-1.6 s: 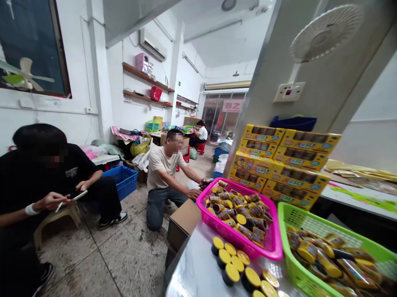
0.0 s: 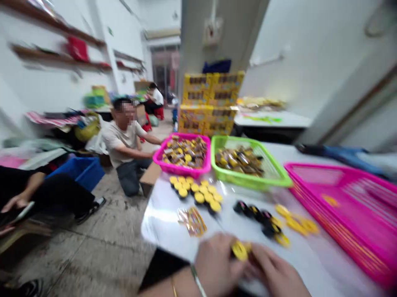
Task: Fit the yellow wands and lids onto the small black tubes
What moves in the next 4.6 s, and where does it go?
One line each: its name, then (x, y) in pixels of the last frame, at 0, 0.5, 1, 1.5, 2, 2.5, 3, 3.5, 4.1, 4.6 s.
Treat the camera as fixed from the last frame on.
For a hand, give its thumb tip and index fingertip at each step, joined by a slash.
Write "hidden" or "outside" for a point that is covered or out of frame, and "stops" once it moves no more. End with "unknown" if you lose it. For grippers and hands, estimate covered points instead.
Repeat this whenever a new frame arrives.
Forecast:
small black tube: (236, 254) (230, 249) (231, 250) (221, 212) (221, 208) stops
small black tube: (270, 229) (270, 229) (270, 229) (270, 229) (270, 229) (267, 226) (250, 245) (243, 249) (240, 248) (246, 253)
yellow wand lid: (241, 251) (235, 247) (235, 248) (222, 208) (223, 204) stops
yellow wand lid: hidden hidden hidden hidden hidden (300, 232) (311, 254) (267, 256) (251, 244) (253, 249)
left hand: (244, 259)/(236, 243) (241, 258)/(239, 249) (240, 259)/(239, 250) (220, 239)/(218, 236) (242, 245)/(240, 240) (286, 239)/(256, 227) (257, 249)/(245, 244) (245, 257)/(244, 243) (249, 260)/(249, 251) (253, 259)/(258, 253)
right hand: (248, 241)/(243, 250) (229, 240)/(240, 247) (228, 246)/(240, 249) (221, 206)/(224, 211) (292, 223)/(284, 217) (292, 235)/(300, 231) (307, 250)/(302, 240) (262, 255)/(263, 249) (247, 237)/(254, 243) (252, 238)/(260, 250)

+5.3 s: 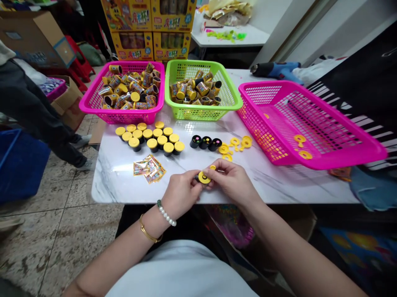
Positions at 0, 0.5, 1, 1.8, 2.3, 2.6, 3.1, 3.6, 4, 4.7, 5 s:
small black tube: (200, 178) (204, 178) (203, 181) (190, 168) (179, 164) stops
small black tube: (215, 144) (215, 144) (215, 144) (215, 144) (207, 170) (207, 174) (201, 180) (200, 181) stops
yellow wand lid: (205, 177) (207, 175) (208, 179) (191, 163) (183, 161) stops
yellow wand lid: hidden hidden hidden hidden (230, 153) (230, 159) (234, 166) (208, 185) (204, 180) stops
left hand: (200, 186)/(209, 179) (206, 177)/(206, 180) (208, 184)/(210, 176) (192, 170)/(188, 163) (205, 183)/(199, 171) (209, 181)/(204, 169) (203, 185)/(200, 177) (204, 187)/(202, 178) (205, 188)/(203, 179) (205, 178)/(205, 186) (209, 187)/(203, 176)
right hand: (202, 169)/(211, 174) (204, 168)/(210, 174) (208, 172)/(213, 176) (217, 147)/(219, 140) (220, 169)/(221, 159) (226, 163)/(228, 160) (234, 170)/(235, 171) (209, 178)/(209, 177) (201, 174)/(205, 176) stops

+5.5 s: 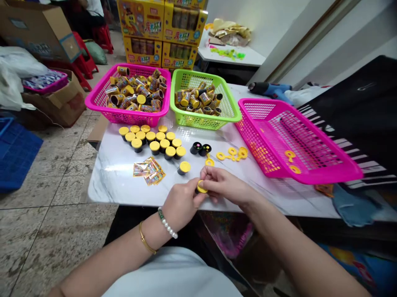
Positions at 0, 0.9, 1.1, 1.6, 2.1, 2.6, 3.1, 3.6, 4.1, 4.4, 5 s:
small black tube: (199, 189) (186, 162) stops
small black tube: (205, 149) (205, 149) (205, 149) (197, 182) (197, 184) (195, 184) (197, 188) (198, 188) (200, 190) (198, 188) (196, 186)
yellow wand lid: (202, 186) (187, 158) stops
yellow wand lid: (210, 162) (210, 162) (210, 162) (210, 162) (224, 154) (201, 187) (201, 186) (201, 185) (201, 187) (199, 185) (200, 182)
left hand: (205, 193)/(206, 186) (189, 182)/(187, 182) (195, 189)/(191, 183) (202, 192)/(203, 183) (202, 194)/(201, 184) (201, 193)/(199, 183) (201, 194)/(198, 185) (202, 189)/(203, 190) (203, 194)/(196, 183) (203, 194)/(194, 185) (197, 194)/(189, 180)
right hand: (199, 183)/(204, 181) (208, 156)/(209, 155) (211, 151)/(211, 145) (217, 170)/(211, 161) (223, 164)/(218, 162) (200, 184)/(196, 182) (197, 179)/(194, 178) (196, 179)/(193, 178) (201, 185)/(191, 181) (197, 191)/(187, 183) (194, 187)/(199, 184)

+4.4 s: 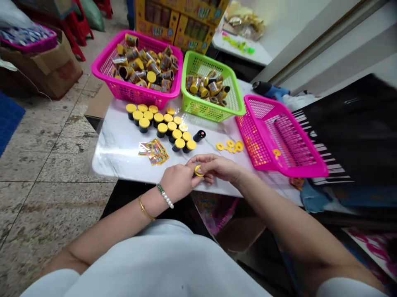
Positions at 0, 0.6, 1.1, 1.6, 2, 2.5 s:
small black tube: (197, 172) (195, 170) (192, 156) stops
small black tube: (199, 135) (199, 135) (199, 135) (210, 145) (195, 171) (196, 172)
yellow wand lid: (199, 170) (200, 167) (195, 152) stops
yellow wand lid: (221, 147) (221, 147) (221, 147) (223, 145) (224, 143) (208, 173)
left hand: (201, 178)/(193, 170) (196, 178)/(189, 165) (195, 173)/(190, 176) (197, 174)/(193, 166) (201, 176)/(201, 166) (201, 179)/(201, 169)
right hand: (198, 174)/(188, 167) (195, 171)/(199, 168) (197, 156)/(200, 153) (212, 150)/(207, 143) (221, 155)/(219, 143) (212, 176)/(207, 165)

